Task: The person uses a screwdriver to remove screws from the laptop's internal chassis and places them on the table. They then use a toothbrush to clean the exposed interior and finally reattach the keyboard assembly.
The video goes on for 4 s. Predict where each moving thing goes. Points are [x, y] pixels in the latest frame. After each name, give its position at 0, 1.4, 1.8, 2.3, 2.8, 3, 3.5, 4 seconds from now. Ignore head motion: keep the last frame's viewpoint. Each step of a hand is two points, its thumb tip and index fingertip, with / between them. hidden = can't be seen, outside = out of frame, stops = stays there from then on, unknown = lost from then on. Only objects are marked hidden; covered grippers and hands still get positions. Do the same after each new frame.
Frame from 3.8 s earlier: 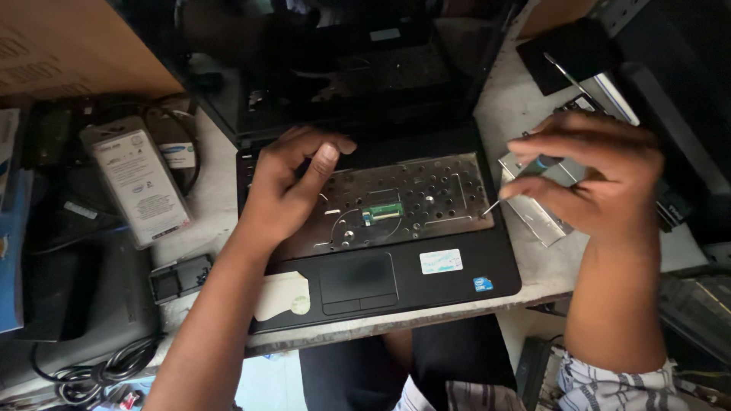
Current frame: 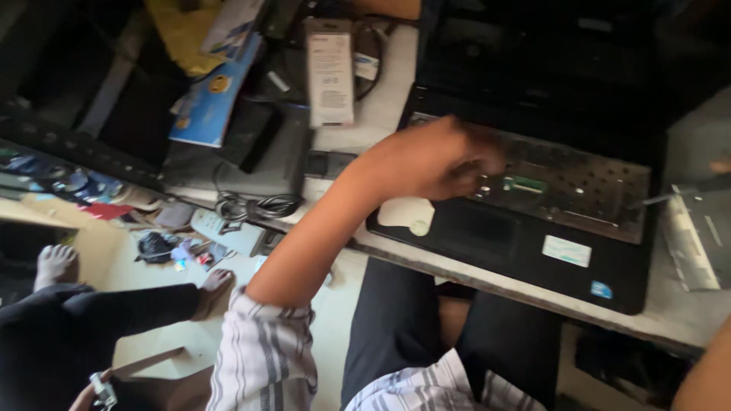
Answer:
dark screwdriver with blue ring: [688, 191] [698, 151] [690, 153] [691, 154] [695, 153] [693, 153] [696, 144] [701, 136]
left hand: [462, 181]/[485, 171] [535, 164]/[546, 156] [534, 164]/[547, 157] [540, 170]/[553, 161] [540, 172]/[554, 163] [540, 171]/[553, 162] [544, 167]/[552, 159] [550, 162]/[552, 154]
right hand: [707, 150]/[694, 155] [714, 156]/outside [710, 150]/outside [705, 152]/outside [709, 153]/outside [705, 153]/outside [722, 135]/outside [719, 132]/outside

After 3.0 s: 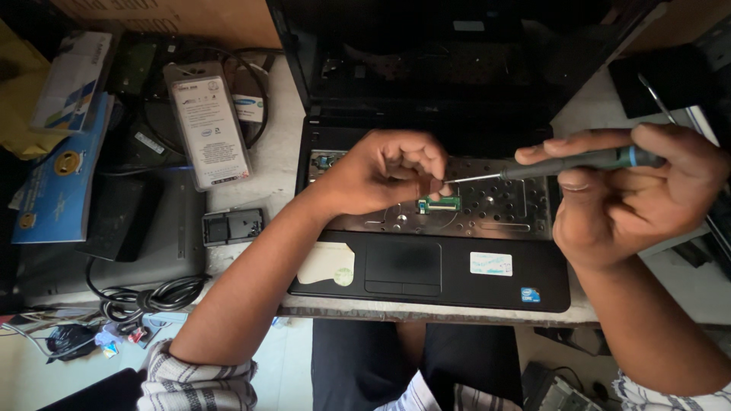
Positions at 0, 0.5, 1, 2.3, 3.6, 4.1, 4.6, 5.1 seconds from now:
dark screwdriver with blue ring: [555, 167] [556, 157] [558, 151] [561, 160] [637, 110] [610, 116] [605, 120] [604, 126]
tiny screw: [447, 183] [445, 179] [450, 176] [457, 172] [572, 167] [566, 166] [563, 169] hidden
left hand: [432, 190]/[441, 181] [435, 186]/[439, 179] [438, 181]/[438, 175] [444, 178]/[435, 168] [437, 143]/[431, 114] [432, 138]/[428, 113] stops
right hand: [566, 164]/[636, 125] [577, 144]/[637, 105] [573, 142]/[641, 92] [574, 149]/[643, 115] [611, 124]/[660, 54] [594, 124]/[623, 62] [592, 122]/[614, 66] [601, 134]/[609, 90]

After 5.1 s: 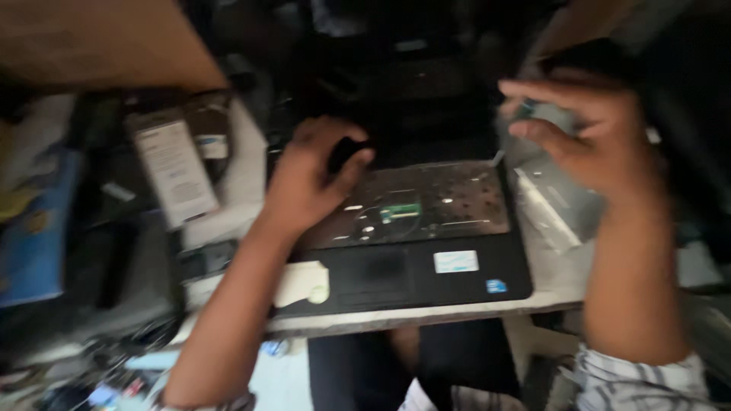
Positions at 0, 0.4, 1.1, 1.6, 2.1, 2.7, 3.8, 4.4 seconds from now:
dark screwdriver with blue ring: [515, 123] [500, 131] hidden hidden [503, 117] [516, 124] [482, 103] [491, 156]
left hand: [364, 156]/[357, 137] [345, 157]/[337, 145] [321, 149]/[314, 117] [318, 160]/[316, 151] [340, 148]/[333, 137] [343, 146]/[337, 135] [298, 147]/[291, 142] [304, 136]/[296, 131]

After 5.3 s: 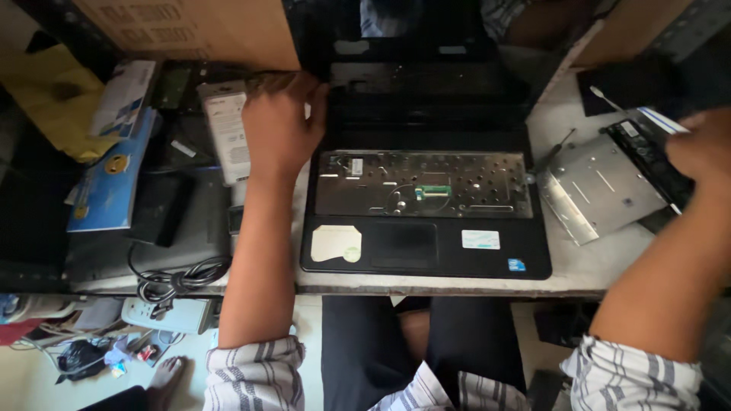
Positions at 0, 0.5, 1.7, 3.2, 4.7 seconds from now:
white and blue toothbrush: [667, 123] [676, 149] [471, 186] [341, 208] [456, 191]
left hand: [320, 87]/[314, 91] [317, 78]/[311, 81] [318, 88]/[309, 91] [257, 59]/[283, 68] [303, 69]/[301, 92]
right hand: [678, 139]/[672, 131] [655, 190]/[647, 190] [488, 208]/[482, 196] [364, 207]/[358, 195] [484, 193]/[484, 191]

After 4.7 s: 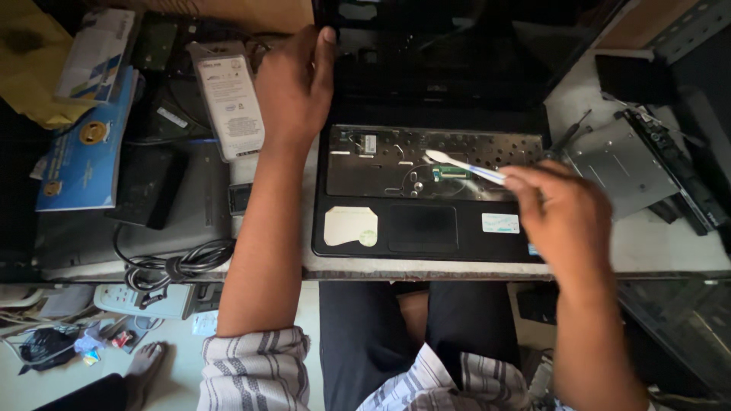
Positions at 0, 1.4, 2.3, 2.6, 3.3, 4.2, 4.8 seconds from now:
white and blue toothbrush: [484, 174] [490, 175] [507, 188] [511, 189] [583, 179] [617, 202] [644, 216]
left hand: [329, 27]/[320, 55] [332, 27]/[325, 50] [338, 29]/[328, 49] [338, 32]/[332, 49] [344, 34]/[329, 62] [348, 32]/[335, 59] [352, 31]/[333, 59]
right hand: [512, 177]/[510, 174] [541, 171]/[532, 161] [533, 194]/[530, 185] [543, 199]/[537, 188] [593, 208]/[592, 196] [616, 213]/[616, 205] [661, 237]/[661, 223]

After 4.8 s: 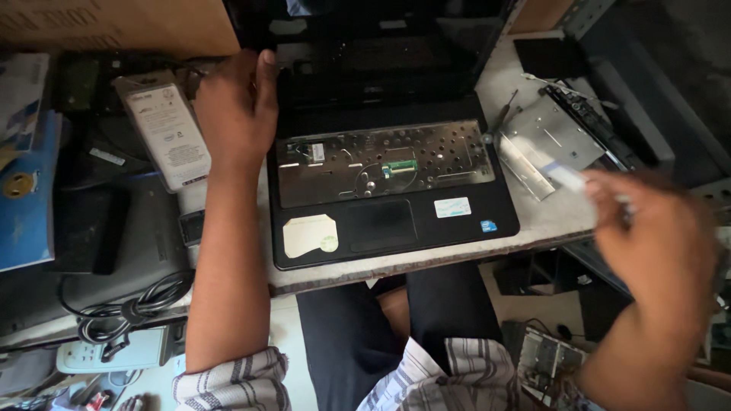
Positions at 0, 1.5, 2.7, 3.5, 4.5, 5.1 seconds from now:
white and blue toothbrush: [565, 177] [522, 114] stops
black laptop keyboard: hidden hidden hidden hidden [410, 61] [374, 93]
left hand: [268, 52]/[257, 81] [276, 67]/[269, 89] [307, 70]/[298, 78] [314, 78]/[303, 90] [248, 69]/[317, 67] [262, 89]/[270, 78]
right hand: [593, 193]/[591, 181] [448, 161]/[444, 147] [421, 142]/[428, 148] [525, 1]/outside [444, 103]/[435, 92] [396, 138]/[387, 85]

